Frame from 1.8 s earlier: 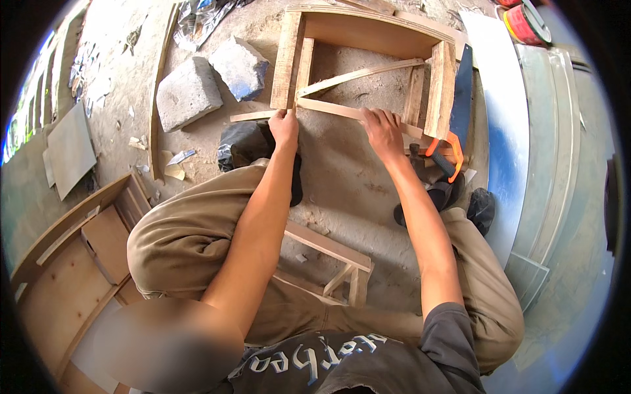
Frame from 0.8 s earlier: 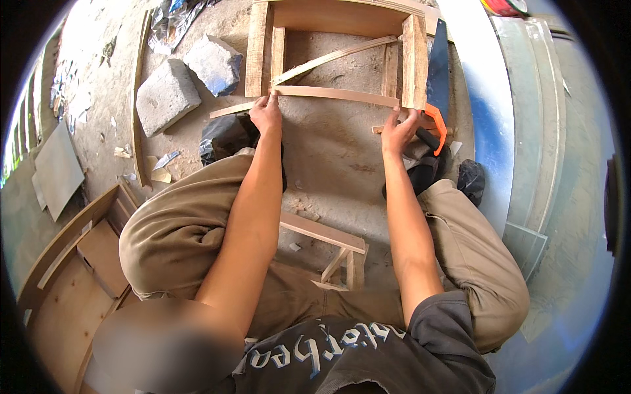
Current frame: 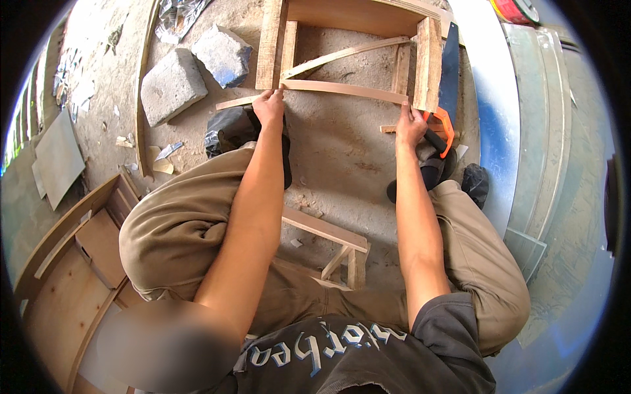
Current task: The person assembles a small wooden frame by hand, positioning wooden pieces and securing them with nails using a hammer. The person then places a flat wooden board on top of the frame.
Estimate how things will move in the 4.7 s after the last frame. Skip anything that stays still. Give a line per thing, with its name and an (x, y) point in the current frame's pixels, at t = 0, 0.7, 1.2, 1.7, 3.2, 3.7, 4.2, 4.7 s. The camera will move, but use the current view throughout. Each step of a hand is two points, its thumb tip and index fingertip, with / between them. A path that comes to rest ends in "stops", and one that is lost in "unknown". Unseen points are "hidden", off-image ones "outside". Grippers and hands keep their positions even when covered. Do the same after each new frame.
left hand: (279, 86)/(280, 94) (284, 85)/(279, 91) (283, 85)/(279, 90) (283, 86)/(279, 89) (258, 72)/(262, 43) (300, 47)/(280, 21) (370, 69)/(366, 64) (280, 146)/(271, 146)
right hand: (404, 102)/(407, 105) (405, 101)/(408, 103) (405, 105)/(415, 101) (404, 105)/(413, 100) (499, 137)/(502, 140) (461, 77)/(475, 65) (429, 94)/(427, 82) (412, 119)/(412, 117)

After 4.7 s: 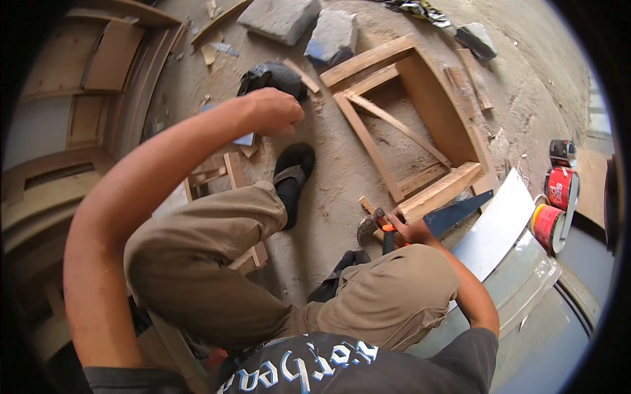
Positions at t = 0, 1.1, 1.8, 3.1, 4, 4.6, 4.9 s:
wooden frame with diagonal brace: (414, 126) (414, 126) (414, 126) (414, 126) (408, 124) (377, 93) (372, 100)
black plastic bag: (273, 81) (277, 92) (271, 95) (268, 134) stops
left hand: (288, 130)/(284, 124) (266, 119)/(266, 99) (262, 124)/(261, 104) (331, 170)/(337, 162) (324, 54)/(331, 54) (268, 102)/(273, 99) (276, 134)/(281, 132)
right hand: (391, 216)/(392, 215) (286, 91)/(283, 82) (285, 84)/(283, 76) (348, 173)/(351, 164) (418, 163)/(430, 164) (420, 126)/(433, 120) (425, 132)/(437, 127)

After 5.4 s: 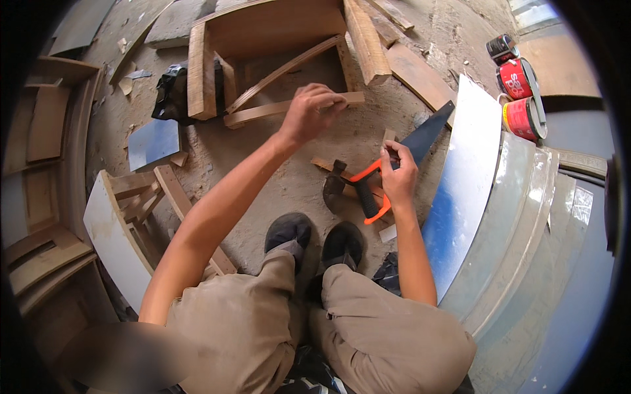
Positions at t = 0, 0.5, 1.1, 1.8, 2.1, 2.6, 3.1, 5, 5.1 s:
left hand: (339, 105)/(341, 99) (264, 114)/(265, 111) (234, 129)/(225, 115) (230, 131)/(222, 115) (231, 130)/(222, 116) (235, 118)/(229, 119) (234, 118)/(227, 119) (351, 94)/(354, 89) (351, 94)/(354, 89)
right hand: (384, 148)/(388, 142) (358, 104)/(356, 88) (363, 102)/(361, 84) (365, 103)/(364, 87) (366, 102)/(364, 86) (368, 101)/(365, 85) (361, 100)/(364, 87) (361, 97)/(359, 98) (361, 97)/(359, 97)

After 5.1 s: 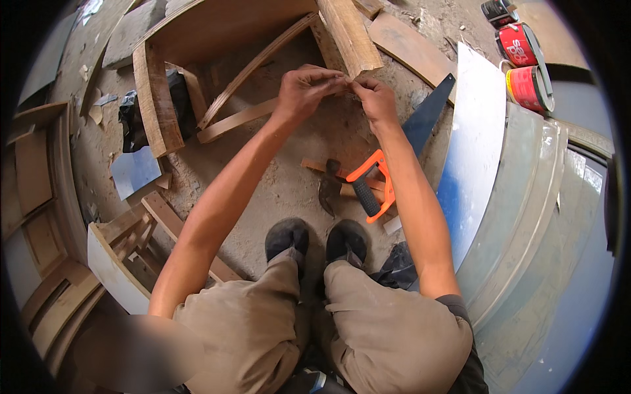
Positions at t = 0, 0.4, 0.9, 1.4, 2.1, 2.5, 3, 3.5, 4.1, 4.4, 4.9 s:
claw hammer with wooden handle: (338, 188) (338, 188) (338, 188) (338, 188) (338, 188) (344, 187) (373, 132) (368, 119) (379, 127) (380, 124) (372, 119)
hand saw with orange handle: (406, 143) (406, 143) (406, 143) (406, 143) (436, 126) (436, 119) stops
right hand: (349, 81)/(346, 81) (350, 80)/(346, 80) (349, 81)/(346, 81) (377, 97)/(376, 96) (384, 187)/(388, 169) (362, 199)/(364, 182) (373, 151)/(379, 136) (369, 136)/(372, 121) (377, 143)/(379, 121) (374, 142)/(378, 121) (372, 137)/(375, 115)

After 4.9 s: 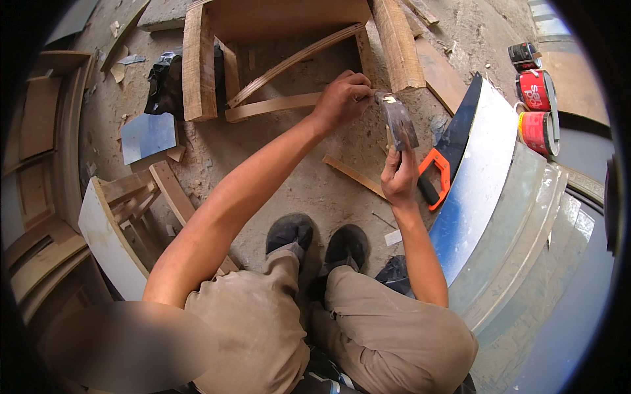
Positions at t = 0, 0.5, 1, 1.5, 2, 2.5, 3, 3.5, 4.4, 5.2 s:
claw hammer with wooden handle: (398, 132) (396, 129) (397, 130) (396, 129) (403, 138) (411, 139) (411, 137) (397, 133) stops
right hand: (393, 149)/(399, 130) (391, 147)/(396, 129) (386, 148)/(398, 129) (383, 147)/(396, 126) (388, 151)/(400, 133) (395, 156)/(409, 141) (393, 160)/(405, 144) (382, 153)/(395, 136) stops

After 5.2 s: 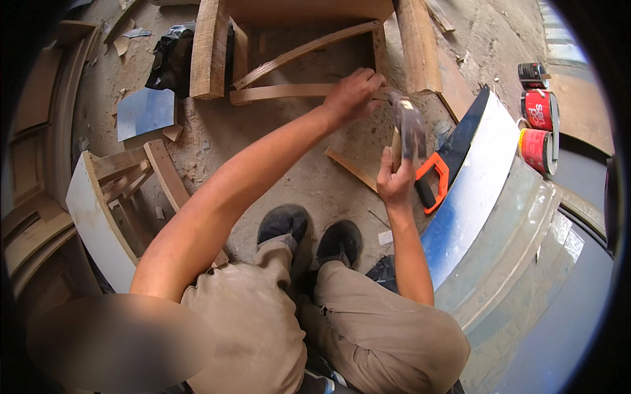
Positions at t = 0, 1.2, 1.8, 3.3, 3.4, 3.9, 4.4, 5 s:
claw hammer with wooden handle: (405, 132) (404, 137) (395, 124) (412, 135) (404, 129) (406, 129) (405, 124) (407, 115)
left hand: (380, 102)/(383, 83) (381, 103)/(387, 65) (380, 103)/(386, 64) (382, 103)/(387, 64) (381, 104)/(386, 64) (381, 104)/(386, 65) (383, 104)/(386, 65) (374, 85)/(385, 63)

